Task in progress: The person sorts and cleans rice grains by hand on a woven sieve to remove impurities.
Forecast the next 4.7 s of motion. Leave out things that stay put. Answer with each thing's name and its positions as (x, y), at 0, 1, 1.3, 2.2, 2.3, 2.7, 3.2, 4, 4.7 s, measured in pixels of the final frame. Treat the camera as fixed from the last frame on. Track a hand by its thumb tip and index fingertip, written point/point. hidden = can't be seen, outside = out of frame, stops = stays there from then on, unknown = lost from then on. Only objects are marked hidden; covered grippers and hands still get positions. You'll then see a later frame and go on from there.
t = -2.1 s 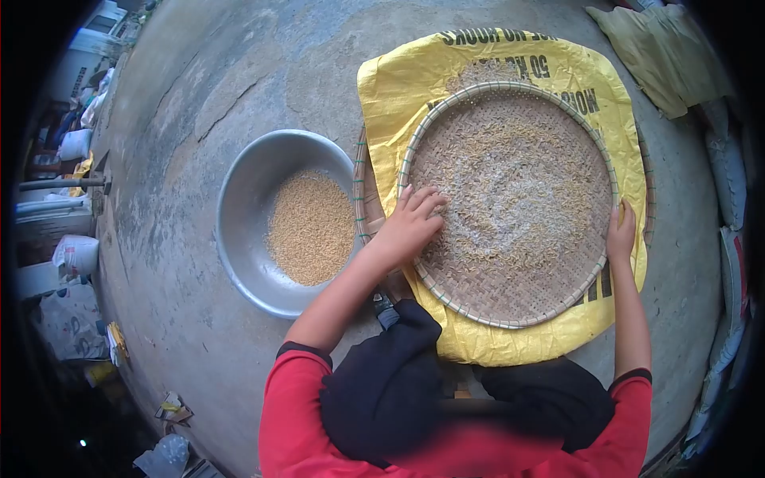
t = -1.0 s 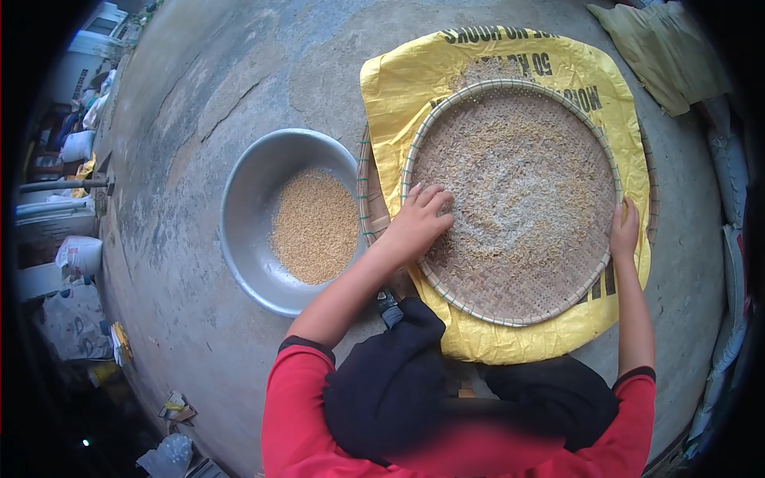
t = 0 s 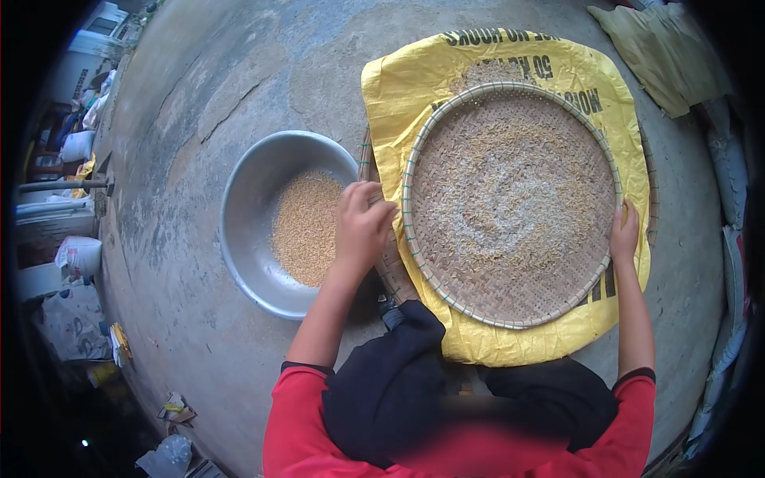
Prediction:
left hand: (390, 215)/(387, 208) (339, 219)/(329, 205) (416, 216)/(414, 200) (420, 217)/(417, 210) (421, 218)/(418, 209) (322, 205)/(320, 198) (446, 153)/(449, 144) (425, 155)/(423, 148) (448, 158)/(442, 145)

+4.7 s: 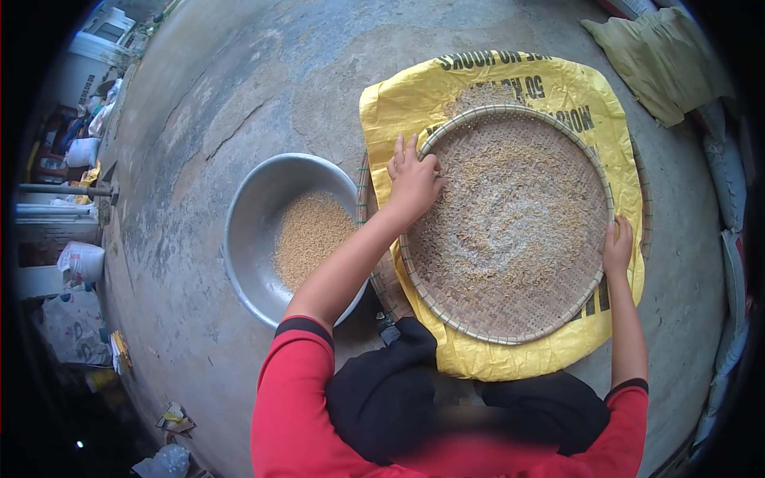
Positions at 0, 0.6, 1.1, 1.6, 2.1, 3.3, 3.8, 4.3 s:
left hand: (442, 181)/(436, 169) (431, 169)/(426, 165) (334, 201)/(327, 194) (447, 169)/(442, 165) (450, 169)/(444, 165) (446, 166)/(442, 164) (326, 199)/(325, 189) (451, 174)/(445, 168)

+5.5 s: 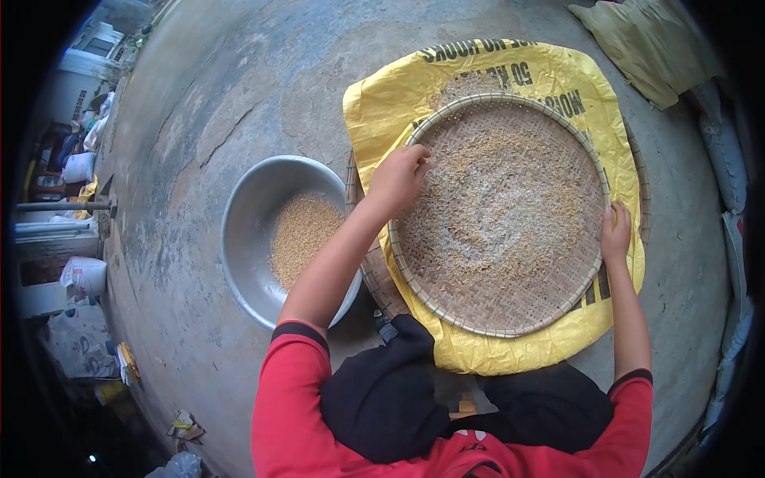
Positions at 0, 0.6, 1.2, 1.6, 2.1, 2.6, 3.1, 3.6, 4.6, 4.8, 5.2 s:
left hand: (428, 164)/(424, 160) (442, 168)/(440, 164) (444, 162)/(442, 161) (445, 163)/(445, 163) (351, 178)/(348, 173) (362, 195)/(362, 186) (424, 201)/(423, 199) (423, 199)/(422, 195) (423, 195)/(421, 186) (427, 197)/(423, 189) (369, 194)/(362, 187)

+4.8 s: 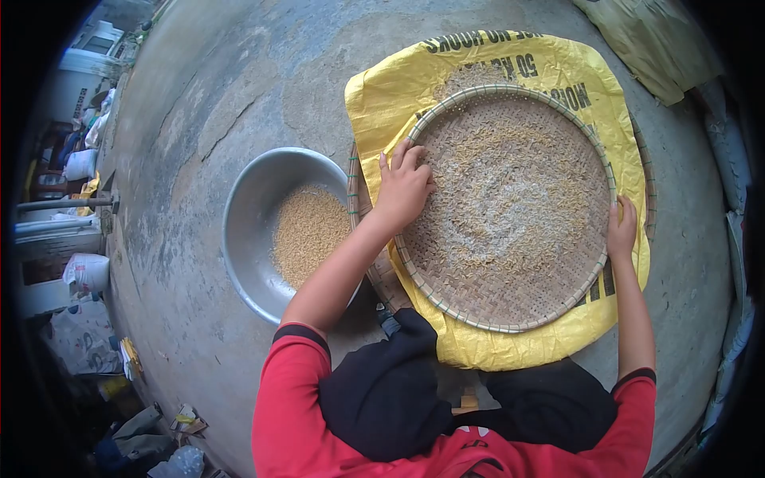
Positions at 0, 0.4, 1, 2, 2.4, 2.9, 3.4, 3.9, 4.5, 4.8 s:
round woven bamboo sieve with rice: (504, 208) (504, 208) (503, 208) (510, 207) (515, 220) (532, 205) (514, 221) stops
left hand: (431, 189)/(426, 181) (372, 186)/(364, 179) (454, 223)/(446, 186) (405, 201)/(390, 193) (395, 183)/(389, 178) (407, 199)/(395, 187) (402, 226)/(387, 220) (440, 167)/(438, 159) (461, 147)/(462, 141) (460, 143)/(464, 142)
right hand: (614, 205)/(620, 197) (614, 205)/(620, 197) (614, 205)/(620, 197) (608, 212)/(617, 203) (631, 212)/(632, 202) (635, 202)/(637, 197) (614, 213)/(618, 204) (613, 212)/(617, 204) unknown

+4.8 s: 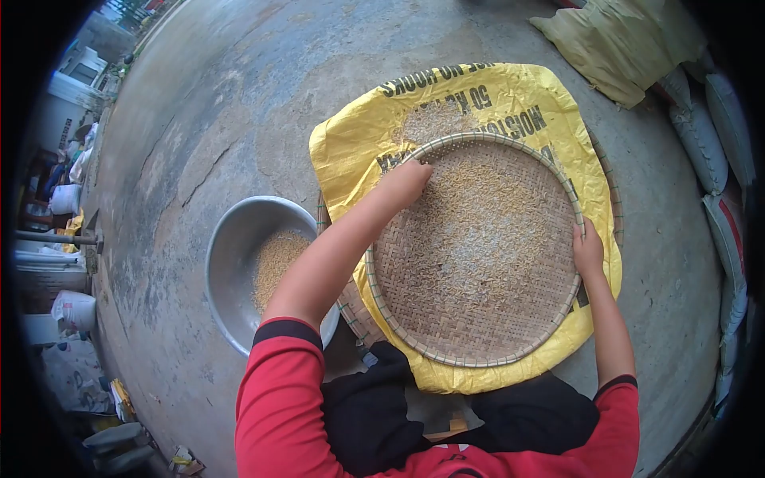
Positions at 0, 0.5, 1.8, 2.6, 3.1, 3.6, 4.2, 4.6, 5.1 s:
left hand: (419, 182)/(422, 181) (323, 221)/(318, 215) (407, 219)/(409, 213) (319, 229)/(311, 219) (403, 229)/(398, 220) (414, 224)/(411, 220) (316, 258)/(313, 256) (391, 258)/(393, 249) (309, 247)/(294, 232)

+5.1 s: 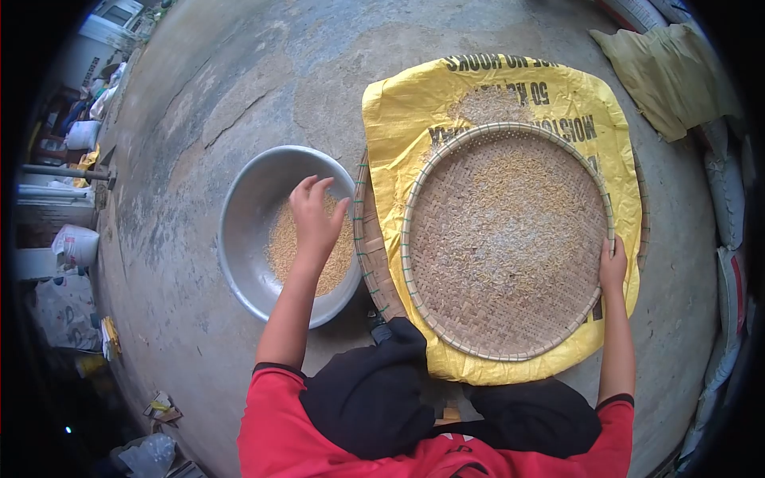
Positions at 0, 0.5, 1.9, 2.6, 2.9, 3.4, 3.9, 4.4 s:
left hand: (345, 205)/(333, 186) (446, 228)/(446, 222) (445, 240)/(444, 235) (338, 229)/(331, 213) (430, 243)/(434, 233) (428, 241)/(431, 236) (389, 238)/(385, 226) (433, 272)/(435, 262)

